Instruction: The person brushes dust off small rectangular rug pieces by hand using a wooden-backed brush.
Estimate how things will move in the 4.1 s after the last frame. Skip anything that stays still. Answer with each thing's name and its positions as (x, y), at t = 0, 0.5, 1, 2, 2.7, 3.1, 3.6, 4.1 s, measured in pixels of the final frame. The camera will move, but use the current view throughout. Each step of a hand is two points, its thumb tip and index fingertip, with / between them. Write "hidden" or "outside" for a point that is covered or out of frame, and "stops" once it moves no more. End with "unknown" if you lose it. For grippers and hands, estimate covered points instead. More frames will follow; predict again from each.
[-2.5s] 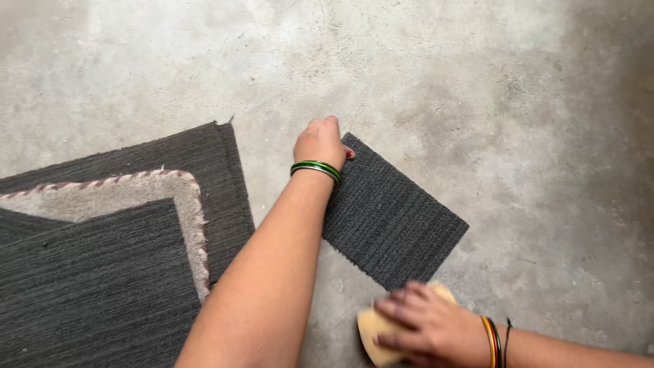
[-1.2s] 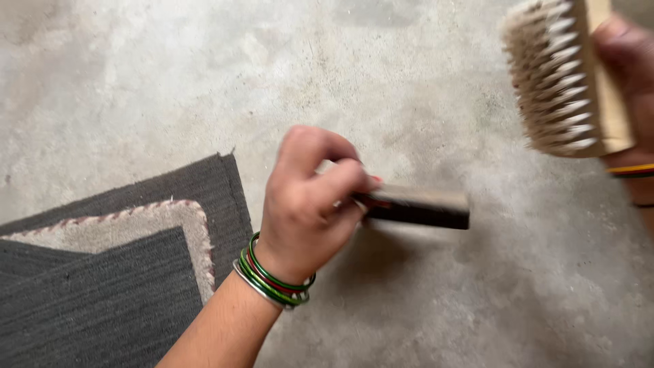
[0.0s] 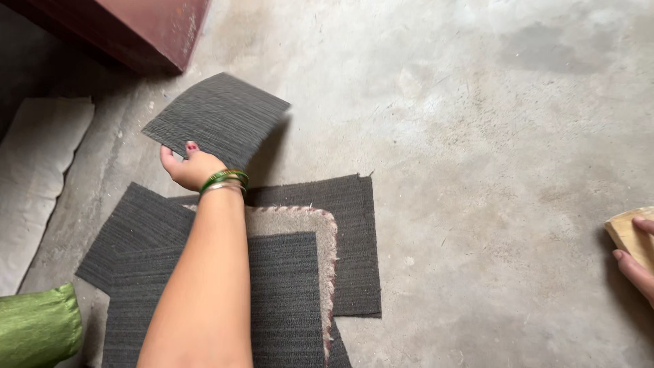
wooden-backed brush: (636, 243) outside outside outside outside outside (536, 271) (529, 315)
small dark grey rug piece: (217, 123) (248, 144) stops
long dark grey rug piece: (240, 305) (240, 305) (257, 284) outside (638, 260) (625, 251) stops
left hand: (193, 151)/(167, 144) (254, 210)/(249, 206) (247, 268)/(249, 234) (590, 314)/(602, 309) (578, 222)/(575, 173) (527, 288)/(507, 233) (475, 263)/(462, 224) (469, 262)/(462, 225)
right hand: (613, 261)/(626, 235) (652, 270)/outside outside outside outside outside (523, 296)/(519, 249) (523, 352)/(508, 309)

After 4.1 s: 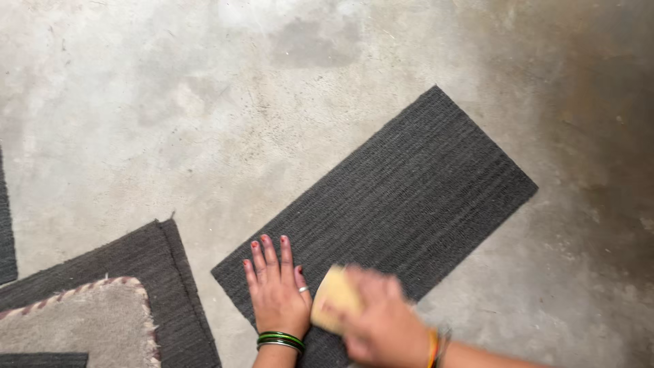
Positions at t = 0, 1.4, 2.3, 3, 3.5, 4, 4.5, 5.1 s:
wooden-backed brush: (345, 303) (530, 189) (339, 263) (403, 160) (331, 214) (315, 221) (386, 139) (371, 156)
left hand: (296, 268)/(280, 235) (297, 266)/(284, 232) (295, 271)/(273, 239) (297, 276)/(278, 246) (300, 285)/(280, 252) (303, 285)/(272, 255) (304, 283)/(273, 255) (301, 278)/(271, 252)
right hand: (350, 337)/(325, 309) (508, 205)/(518, 167) (350, 297)/(330, 269) (401, 188)/(416, 151) (342, 240)/(325, 207) (334, 229)/(325, 203) (383, 168)/(391, 142) (367, 184)/(379, 156)

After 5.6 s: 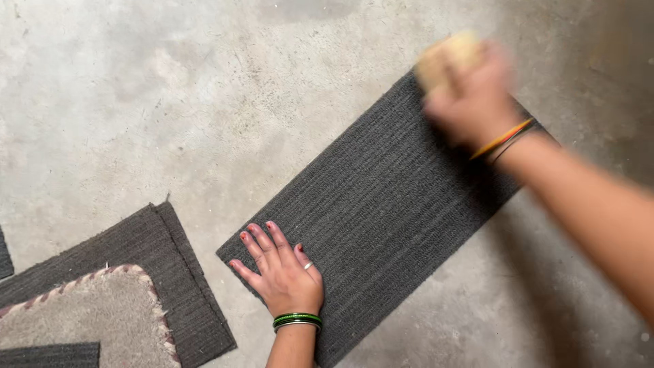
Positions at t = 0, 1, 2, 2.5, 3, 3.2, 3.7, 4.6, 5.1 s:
wooden-backed brush: (452, 72) (560, 134) (400, 256) (363, 279) (355, 221) (423, 152) (318, 205) (315, 224) (405, 109)
left hand: (299, 249)/(266, 224) (299, 249)/(280, 218) (299, 251)/(280, 219) (304, 254)/(285, 221) (308, 254)/(287, 222) (310, 254)/(288, 224) (311, 252)/(287, 222) (313, 262)/(290, 231) (312, 258)/(288, 225)
right hand: (427, 108)/(447, 72) (510, 172)/(515, 135) (424, 284)/(422, 271) (381, 294)/(367, 271) (382, 237)/(386, 210) (425, 183)/(430, 149) (318, 239)/(289, 207) (332, 243)/(310, 220) (394, 148)/(404, 120)

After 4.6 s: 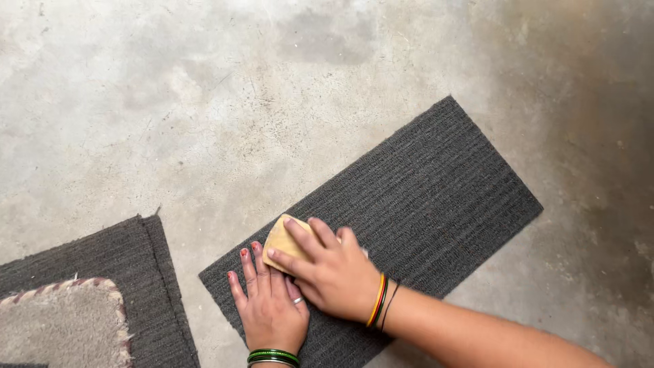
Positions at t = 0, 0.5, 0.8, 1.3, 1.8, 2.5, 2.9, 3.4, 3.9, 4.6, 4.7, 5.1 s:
wooden-backed brush: (296, 247) (397, 145) (413, 164) (380, 227) (344, 325) (435, 274) (356, 341) (409, 239) (500, 182) (343, 266) (345, 258) (369, 221)
left hand: (288, 287)/(269, 252) (288, 282)/(268, 245) (283, 282)/(264, 246) (283, 279)/(263, 244) (279, 273)/(260, 238) (281, 277)/(263, 243) (284, 275)/(265, 241) (286, 278)/(267, 244) (286, 282)/(267, 246) (290, 284)/(272, 249) (289, 283)/(271, 249) (294, 289)/(273, 252)
right hand: (310, 268)/(292, 243) (382, 181)/(395, 156) (406, 195)/(407, 158) (388, 259)/(377, 229) (368, 345)/(341, 323) (445, 306)/(426, 287) (391, 344)/(380, 325) (419, 284)/(423, 267) (471, 217)/(482, 185) (380, 274)/(364, 255) (373, 280)/(353, 259) (381, 260)/(374, 234)

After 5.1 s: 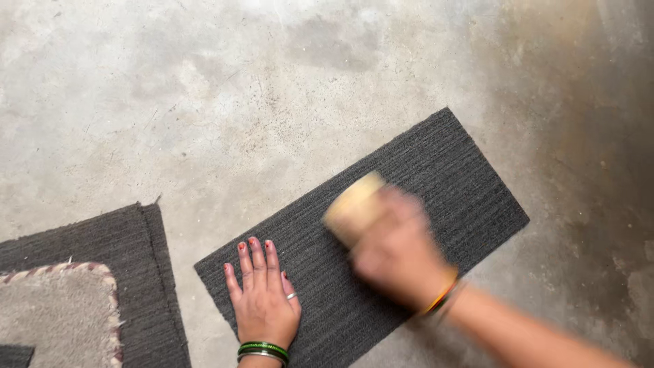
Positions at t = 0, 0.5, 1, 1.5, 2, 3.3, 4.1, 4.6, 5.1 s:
wooden-backed brush: (360, 214) (429, 148) (513, 117) (437, 121) (341, 248) (473, 234) (485, 228) (482, 235) (466, 217)
long dark grey rug piece: (366, 245) (366, 245) (366, 245) (366, 245) (366, 245) (388, 247) (387, 244) (298, 224) (347, 234)
left hand: (283, 280)/(265, 242) (284, 281)/(266, 243) (283, 283)/(264, 246) (280, 282)/(262, 245) (275, 277)/(258, 240) (258, 227)/(237, 218) (328, 200)/(327, 177) (324, 283)/(301, 288) (360, 292)/(353, 265)
right hand: (369, 253)/(364, 227) (418, 192)/(418, 164) (475, 139)/(486, 108) (427, 156)/(424, 125) (360, 278)/(338, 250) (458, 258)/(468, 220) (471, 244)/(487, 207) (466, 251)/(483, 212) (450, 237)/(457, 203)

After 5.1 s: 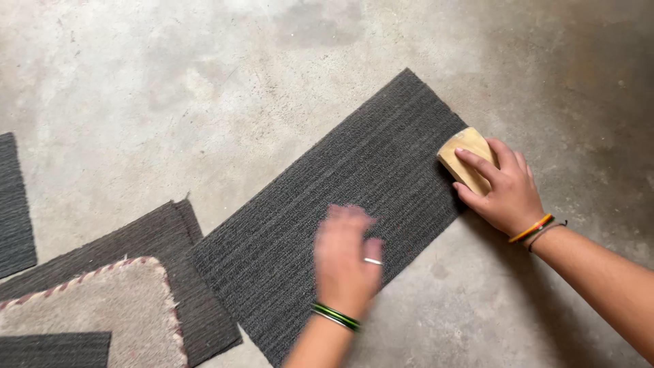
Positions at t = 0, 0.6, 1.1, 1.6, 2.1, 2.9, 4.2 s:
wooden-backed brush: (470, 164) (379, 239) (382, 230) (486, 94) (471, 78) (336, 191) (362, 153)
left hand: (377, 248)/(366, 225) (325, 244)/(299, 207) (331, 240)/(305, 204) (328, 247)/(302, 210) (328, 247)/(302, 213) (333, 248)/(304, 215) (325, 247)/(296, 211)
right hand: (459, 186)/(458, 152) (390, 265)/(368, 238) (402, 239)/(395, 215) (458, 136)/(464, 101) (440, 113)/(444, 81) (353, 214)/(335, 187) (371, 177)/(356, 148)

